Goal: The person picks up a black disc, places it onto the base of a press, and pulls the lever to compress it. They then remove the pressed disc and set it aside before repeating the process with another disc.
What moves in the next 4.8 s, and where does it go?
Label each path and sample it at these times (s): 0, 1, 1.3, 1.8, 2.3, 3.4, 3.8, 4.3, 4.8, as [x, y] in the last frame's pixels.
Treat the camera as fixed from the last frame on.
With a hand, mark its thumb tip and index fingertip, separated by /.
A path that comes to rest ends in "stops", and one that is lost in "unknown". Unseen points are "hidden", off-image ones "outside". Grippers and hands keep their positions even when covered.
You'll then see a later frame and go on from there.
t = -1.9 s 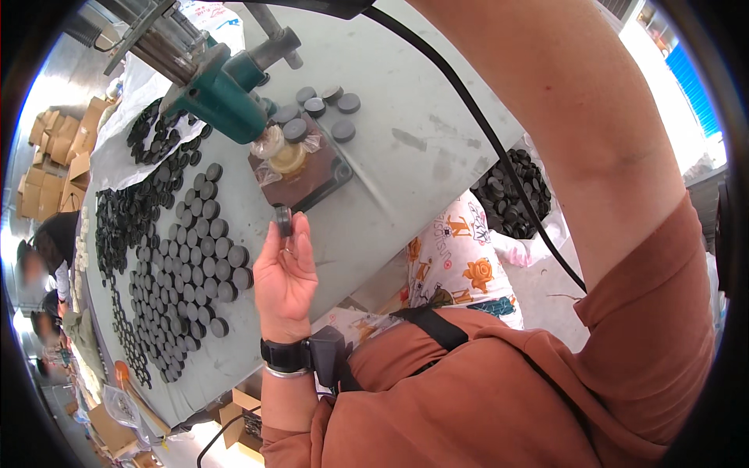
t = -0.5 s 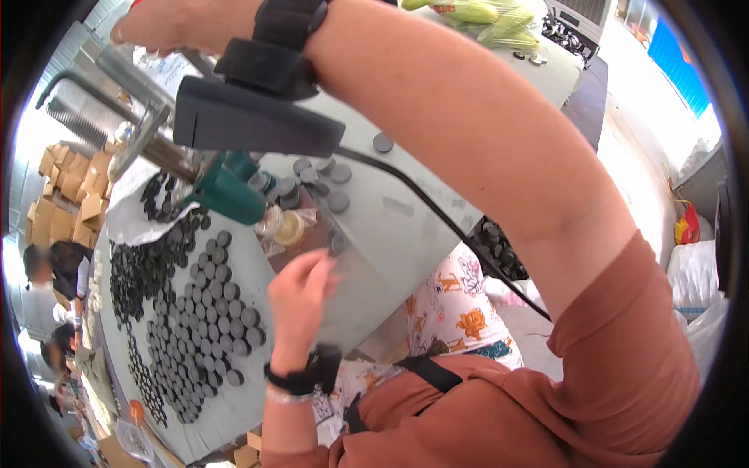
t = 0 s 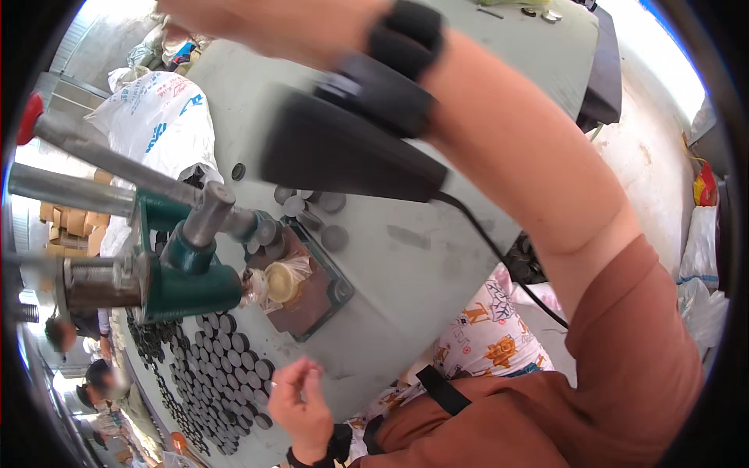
metal press lever with red knob: [111, 161] [111, 161] [111, 161] [138, 146] [151, 162] [107, 185] stops
black disc: hidden [318, 170] [318, 172] [318, 172] [318, 172] [324, 210] [321, 237] [327, 237] [329, 245]
black disc: [275, 245] [303, 207] stops
black disc: hidden hidden [275, 382] [277, 378] [269, 339] [286, 321] stops
left hand: [310, 372]/[305, 361] [305, 401]/[291, 389] [287, 394]/[266, 380] [285, 387]/[271, 374] [278, 344]/[257, 334] [292, 322]/[276, 313] stops
right hand: [169, 68]/[183, 74] [336, 228]/[327, 215] [360, 195]/[359, 175] unknown

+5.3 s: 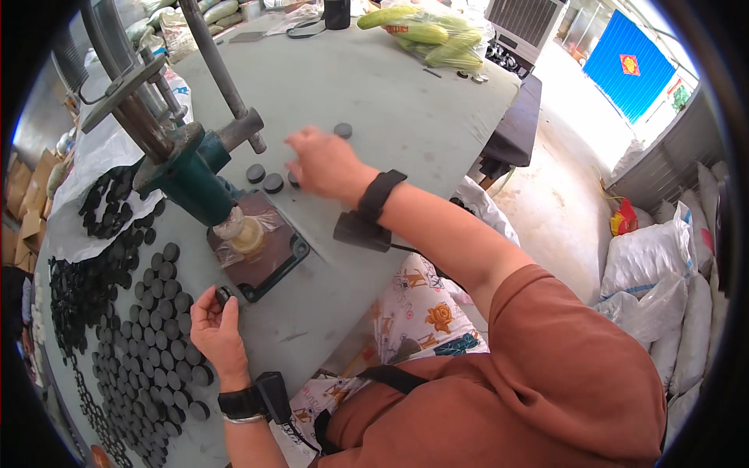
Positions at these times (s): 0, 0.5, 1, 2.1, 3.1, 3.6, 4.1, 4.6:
metal press lever with red knob: [209, 53] [209, 53] [209, 53] [209, 53] [215, 67] [224, 69] [292, 215] [286, 233]
black disc: [273, 183] [271, 179] [281, 186] [298, 202] [323, 191] stops
black disc: [224, 296] [229, 295] [230, 294] [229, 296] [240, 242] [231, 250] [239, 249] [239, 249]
left hand: [231, 300]/[216, 288] [233, 299]/[217, 287] [233, 299]/[216, 287] [230, 298]/[212, 288] [250, 238]/[209, 221] [253, 229]/[209, 217] [234, 260]/[198, 249] [211, 326]/[186, 310]
right hand: [291, 172]/[295, 161] [271, 194]/[267, 177] [284, 171]/[279, 179] [303, 220]/[300, 185] [115, 5]/outside outside [356, 215]/[373, 227] [327, 218]/[351, 205]

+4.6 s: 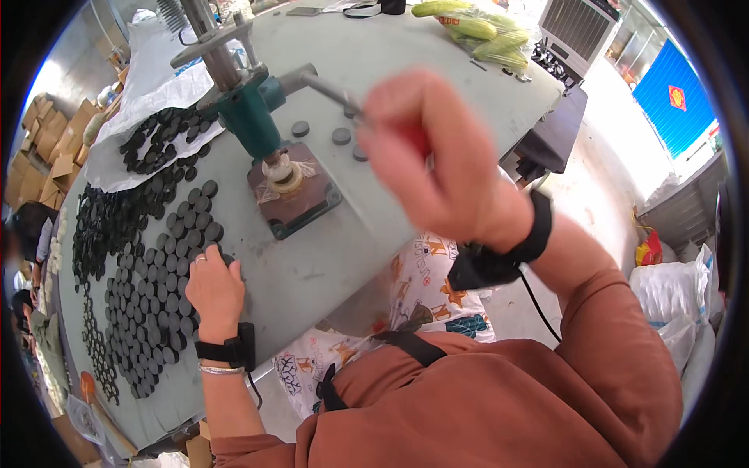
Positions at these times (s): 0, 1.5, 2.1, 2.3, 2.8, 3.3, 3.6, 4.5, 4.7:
metal press lever with red knob: [342, 99] [346, 126] [288, 36] [300, 54] [347, 128] [315, 39] [288, 66] [350, 131] [345, 126]
black disc: [282, 177] [282, 177] [293, 161] [302, 133] stops
black disc: [226, 261] [216, 249] [274, 189] [274, 182] [280, 178] stops
black disc: hidden hidden hidden hidden hidden [224, 241] [273, 183] [284, 169] [284, 169]
left hand: [234, 262]/[213, 244] [225, 246]/[205, 239] [280, 195]/[242, 176] [288, 182]/[247, 162] [263, 207]/[226, 188] [229, 251]/[213, 236] [271, 201]/[230, 182] [247, 214]/[214, 199] [217, 226]/[196, 218]
right hand: [368, 136]/[388, 129] [379, 209]/[392, 199] outside unknown

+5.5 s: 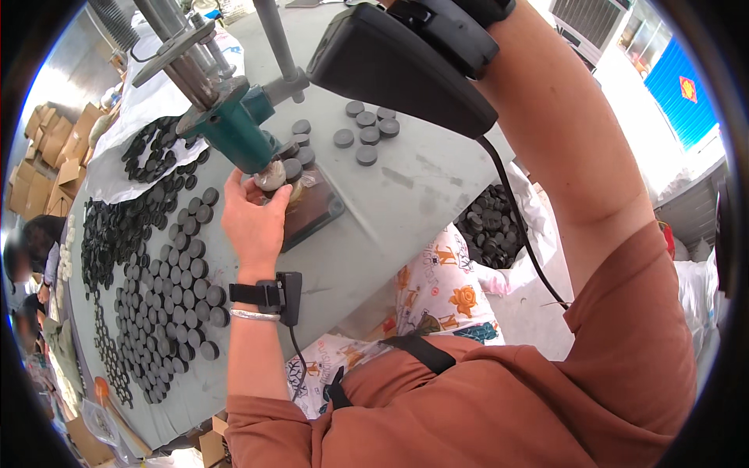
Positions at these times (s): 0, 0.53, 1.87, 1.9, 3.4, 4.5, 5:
metal press lever with red knob: [274, 33] [270, 26] [275, 29] [275, 29] [307, 96] [297, 85] [341, 141]
black disc: [268, 190] [272, 190] [286, 187] [286, 187] hidden hidden hidden
black disc: hidden hidden [218, 197] [219, 197] [252, 191] [252, 191] hidden
black disc: hidden hidden hidden hidden [210, 205] [270, 193] [277, 188]
left hand: [287, 188]/[245, 168] [296, 181]/[255, 162] [228, 203]/[209, 198] [232, 206]/[213, 200] [220, 209]/[205, 202] [292, 186]/[238, 163] [217, 221]/[192, 211]
right hand: outside outside outside outside [390, 127]/[368, 118] [341, 73]/[343, 74] [396, 233]/[391, 228]

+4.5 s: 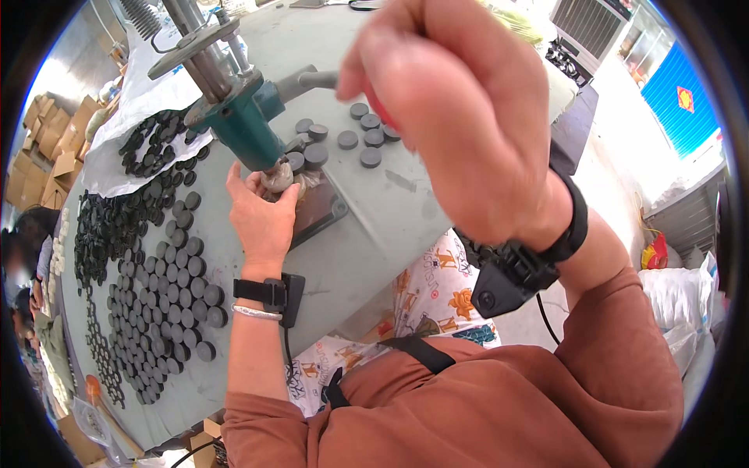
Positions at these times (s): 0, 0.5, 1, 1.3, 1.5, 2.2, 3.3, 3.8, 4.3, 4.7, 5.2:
metal press lever with red knob: [328, 80] [353, 141] [289, 51] [300, 14] [302, 12] [341, 87] [305, 13] [311, 16] [356, 142] [301, 56] [316, 30]
black disc: [275, 191] [282, 186] [282, 186] [282, 186] [301, 155] hidden hidden hidden hidden hidden hidden
black disc: hidden [192, 200] [203, 199] [248, 210] [276, 197] [272, 192] [282, 184] [282, 184] hidden hidden hidden
black disc: hidden hidden hidden hidden hidden hidden [265, 205] [274, 190] [284, 188] [284, 188] hidden
black disc: hidden hidden hidden hidden hidden hidden hidden hidden [217, 283] [253, 235] [274, 192]
left hand: [295, 185]/[241, 160] [215, 218]/[191, 208] [208, 209]/[194, 200] [255, 218]/[240, 207] [284, 206]/[265, 194] [296, 190]/[271, 183] [263, 216]/[235, 194] [291, 187]/[252, 169] [228, 282]/[206, 268] [262, 241]/[231, 216] [301, 183]/[259, 164]
right hand: [375, 71]/[374, 73] [405, 234]/[402, 229] [374, 4]/[368, 19] outside outside [397, 97]/[389, 110] outside outside [406, 230]/[407, 229] outside outside

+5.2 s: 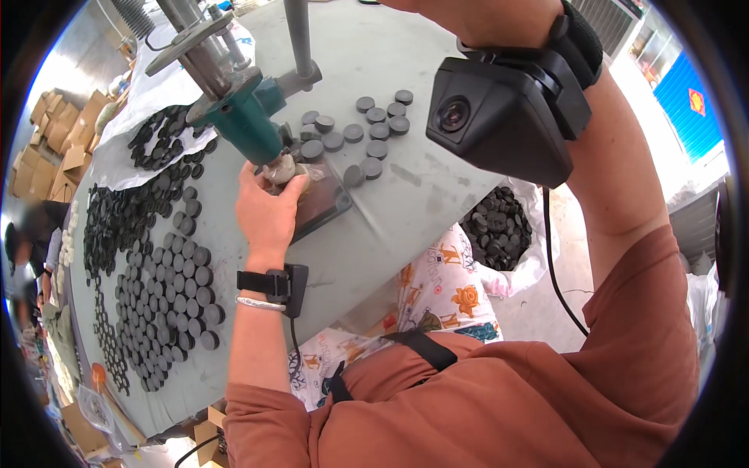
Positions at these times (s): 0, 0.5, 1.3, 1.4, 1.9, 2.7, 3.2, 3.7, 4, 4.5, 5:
metal press lever with red knob: [297, 29] [339, 131] [276, 42] [278, 53] [292, 32] stops
black disc: [311, 150] [311, 150] [311, 150] [311, 150] [304, 159] [309, 152] [332, 196] [314, 216] [316, 221] [320, 225] [319, 227]
left hand: [305, 176]/[264, 158] [276, 205]/[230, 183] [273, 223]/[255, 205] [273, 229]/[254, 210] [267, 251]/[254, 236] [279, 244]/[270, 229] [304, 211]/[313, 195] [294, 223]/[308, 205] [306, 238]/[301, 207] [311, 239]/[306, 212] [299, 234]/[320, 222]
right hand: outside [395, 203]/[404, 202] outside outside [314, 164]/[301, 153] [318, 162]/[303, 148] [349, 202]/[330, 187] [342, 214]/[324, 189] [335, 232]/[324, 210] [338, 232]/[330, 213] [341, 225]/[329, 218]

